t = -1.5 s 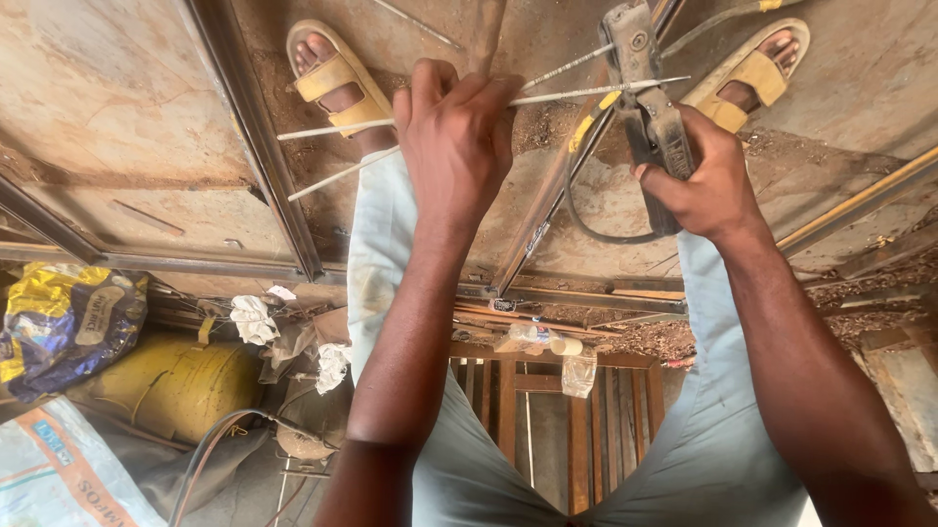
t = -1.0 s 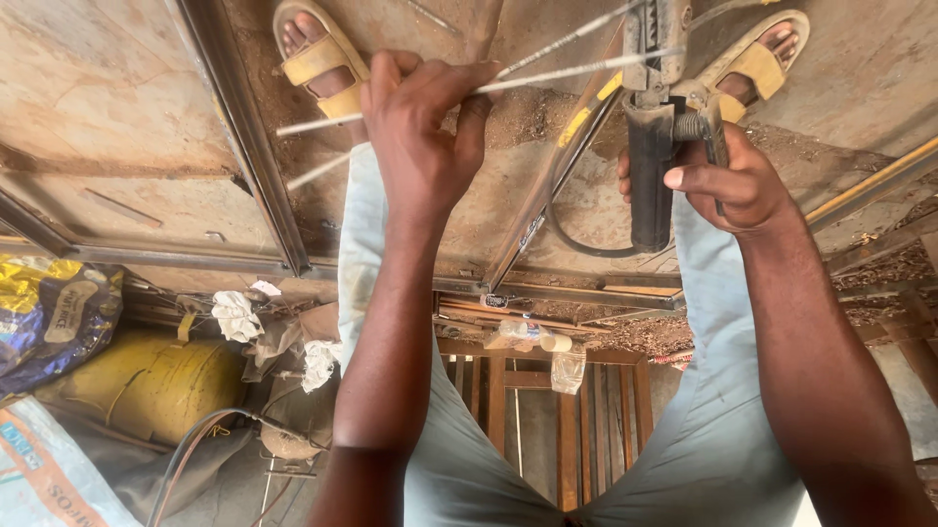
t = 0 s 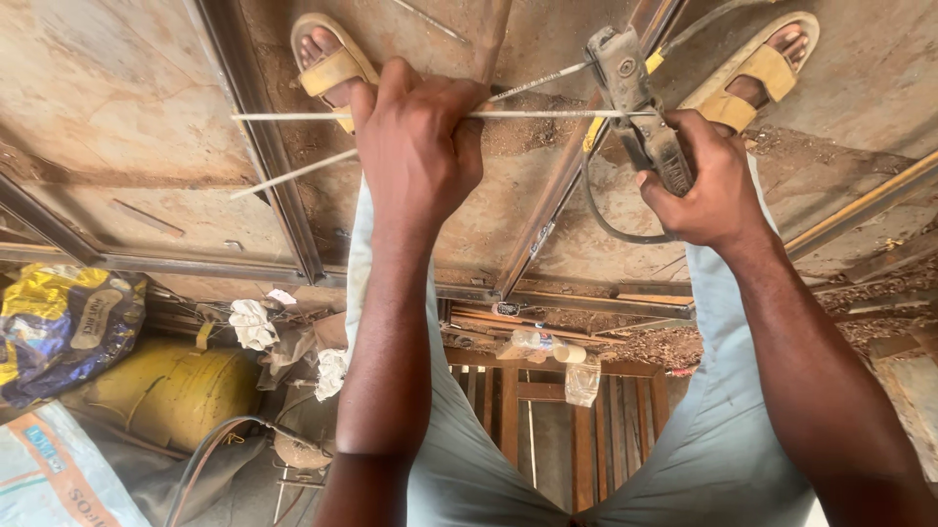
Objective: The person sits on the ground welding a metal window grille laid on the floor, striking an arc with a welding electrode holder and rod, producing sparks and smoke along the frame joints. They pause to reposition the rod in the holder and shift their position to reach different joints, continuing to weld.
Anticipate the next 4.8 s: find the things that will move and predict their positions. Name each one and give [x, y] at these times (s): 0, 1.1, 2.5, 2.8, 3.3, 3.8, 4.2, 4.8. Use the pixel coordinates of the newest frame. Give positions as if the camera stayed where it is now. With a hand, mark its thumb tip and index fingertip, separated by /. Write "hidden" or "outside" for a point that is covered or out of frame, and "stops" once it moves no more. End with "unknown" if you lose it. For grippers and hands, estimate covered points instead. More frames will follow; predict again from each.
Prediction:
black welding electrode holder: [642, 120] [678, 88] [779, 12] [774, 14] [775, 12] [777, 7] [776, 6] outside
gray welding rod: [444, 114] [494, 105] [681, 249] stops
gray welding rod: [416, 127] outside hidden hidden hidden hidden hidden hidden
left hand: [467, 104]/[480, 99] [486, 79]/[487, 59] [693, 217]/[703, 121] [684, 220]/[694, 111] [689, 216]/[695, 110] [687, 218]/[696, 112] [688, 220]/[695, 113] [696, 221]/[704, 111]
right hand: [647, 173]/[663, 121] [667, 139]/[687, 59] [720, 123]/outside [711, 121]/outside [716, 117]/outside [721, 116]/outside [719, 114]/outside [736, 103]/outside

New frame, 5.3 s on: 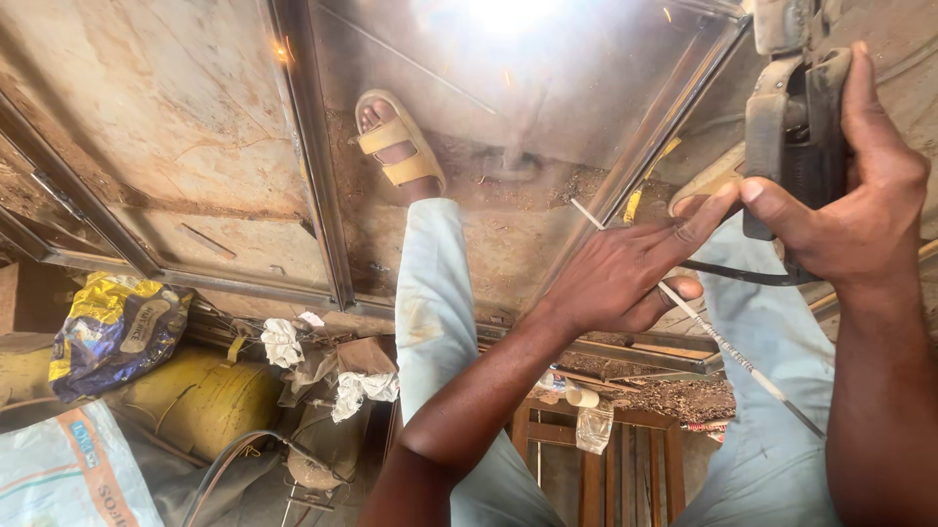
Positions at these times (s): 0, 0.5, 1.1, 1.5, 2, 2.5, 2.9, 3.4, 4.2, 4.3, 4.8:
black welding electrode holder: [794, 91] [800, 87] [799, 84] [793, 83] [790, 83] [800, 80] [789, 86] [794, 80] [790, 76] stops
right hand: [747, 179]/[853, 57] [752, 175]/[859, 55] [748, 177]/[856, 54] [750, 176]/[852, 54] [744, 177]/[849, 54] [749, 177]/[857, 55] [743, 178]/[849, 61] [750, 177]/[851, 49] [742, 173]/[841, 49] stops

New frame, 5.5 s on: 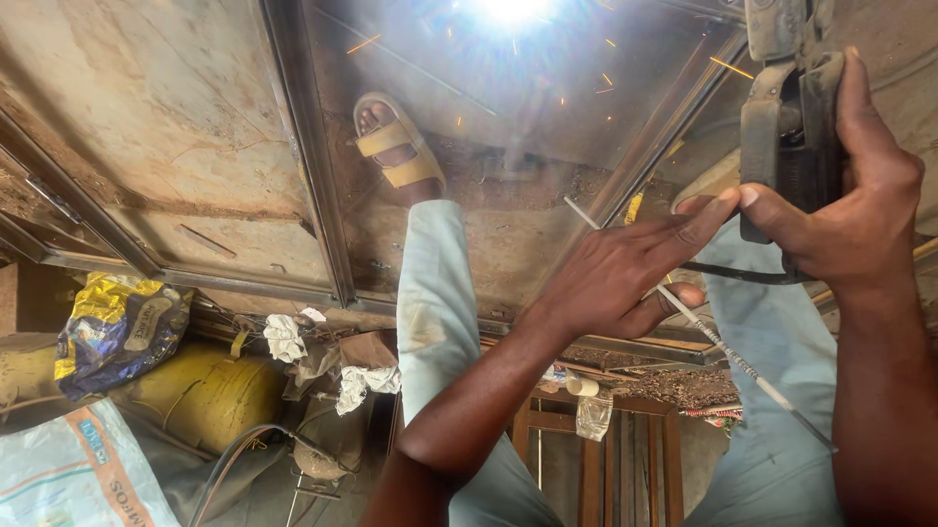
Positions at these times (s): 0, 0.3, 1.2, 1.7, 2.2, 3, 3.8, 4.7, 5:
black welding electrode holder: [788, 92] [801, 90] [857, 135] [858, 150] [899, 207] [826, 218] hidden outside hidden
gray welding rod: [699, 322] [700, 326] [706, 336] [692, 320] [676, 313] [593, 268] hidden hidden hidden
left hand: [710, 301]/[724, 191] [713, 304]/[719, 197] [702, 314]/[748, 235] [651, 311]/[729, 238] [638, 303]/[708, 239] [622, 264]/[636, 227] [389, 308]/[409, 292] unknown
right hand: [741, 185]/[845, 60] [751, 184]/[869, 55] [793, 229]/[882, 137] [797, 240]/[887, 150] [845, 253]/[868, 196] [707, 266]/[784, 200] outside outside unknown

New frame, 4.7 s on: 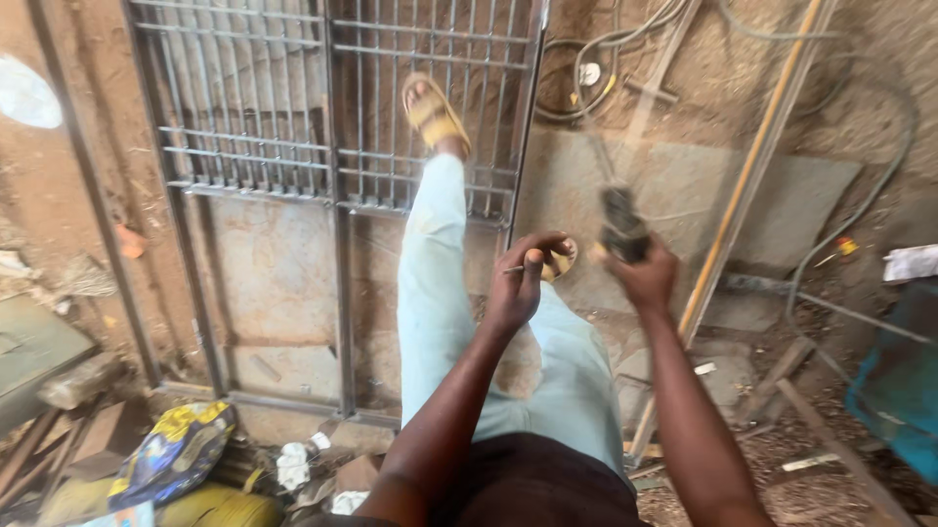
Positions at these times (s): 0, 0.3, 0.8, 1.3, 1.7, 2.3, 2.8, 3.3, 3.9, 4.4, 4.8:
black welding electrode holder: [623, 224] [538, 115] outside outside outside outside outside outside outside outside outside
gray welding rod: [519, 268] [486, 154] [447, 61] [520, 41] outside outside outside outside outside outside outside
gray welding rod: [599, 149] outside outside outside outside outside hidden hidden hidden hidden hidden
left hand: [539, 246]/[560, 235] [492, 134]/[502, 122] [453, 55]/[462, 56] [525, 43]/[534, 48] outside outside outside outside outside outside outside
right hand: [600, 254]/[627, 233] [534, 142]/[561, 121] [475, 19]/outside outside outside outside outside outside outside outside outside

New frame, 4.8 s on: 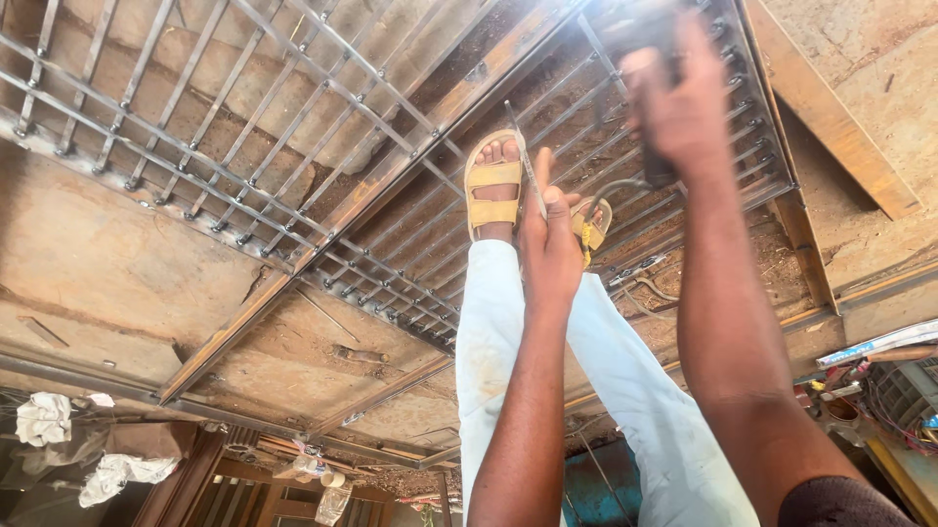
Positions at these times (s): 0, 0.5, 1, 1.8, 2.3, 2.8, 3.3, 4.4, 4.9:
black welding electrode holder: [652, 66] [554, 51] [544, 50] [532, 40] [531, 35] [528, 35] [530, 32] [509, 21] [518, 21]
gray welding rod: [526, 161] [549, 167] [543, 164] [530, 167] [528, 168] [524, 169] [524, 168] [522, 161] [490, 154]
left hand: [551, 189]/[542, 155] [564, 193]/[557, 173] [559, 192]/[551, 171] [546, 191]/[540, 168] [545, 192]/[533, 166] [540, 190]/[529, 164] [541, 190]/[534, 167] [539, 185]/[529, 160] [513, 173]/[499, 143]
right hand: [642, 56]/[650, 20] [541, 91]/[577, 35] [529, 87]/[570, 38] [516, 71]/[556, 21] [513, 64]/[552, 21] [511, 64]/[552, 21] [512, 60]/[543, 22] [496, 49]/outside [506, 44]/outside

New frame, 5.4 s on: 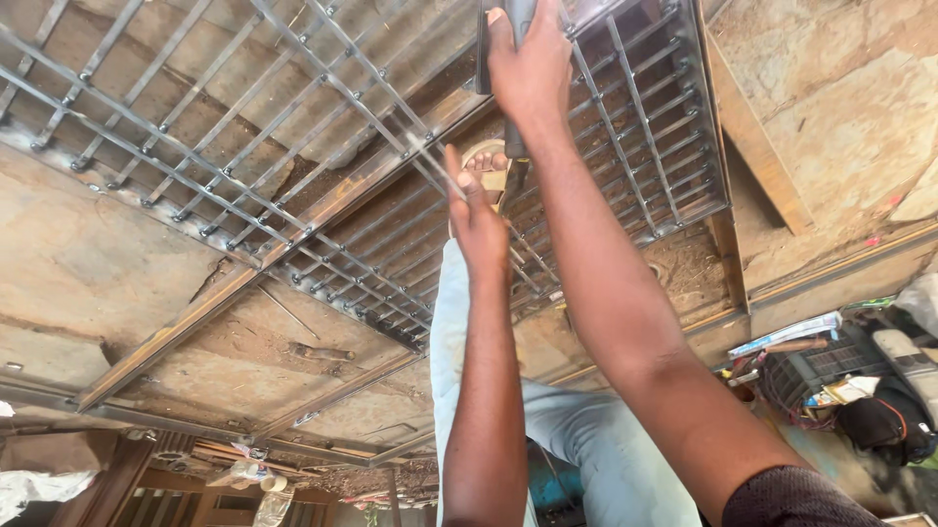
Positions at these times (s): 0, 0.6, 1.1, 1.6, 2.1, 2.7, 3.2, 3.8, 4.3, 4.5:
black welding electrode holder: [509, 22] [532, 32] outside outside outside outside outside outside outside outside
gray welding rod: [437, 165] [418, 176] [445, 162] outside outside outside outside outside outside outside
left hand: [457, 158]/[443, 134] [449, 155]/[424, 124] [472, 141]/[444, 121] [488, 2]/outside outside outside outside outside outside outside
right hand: [495, 9]/outside outside outside outside outside outside outside outside outside outside

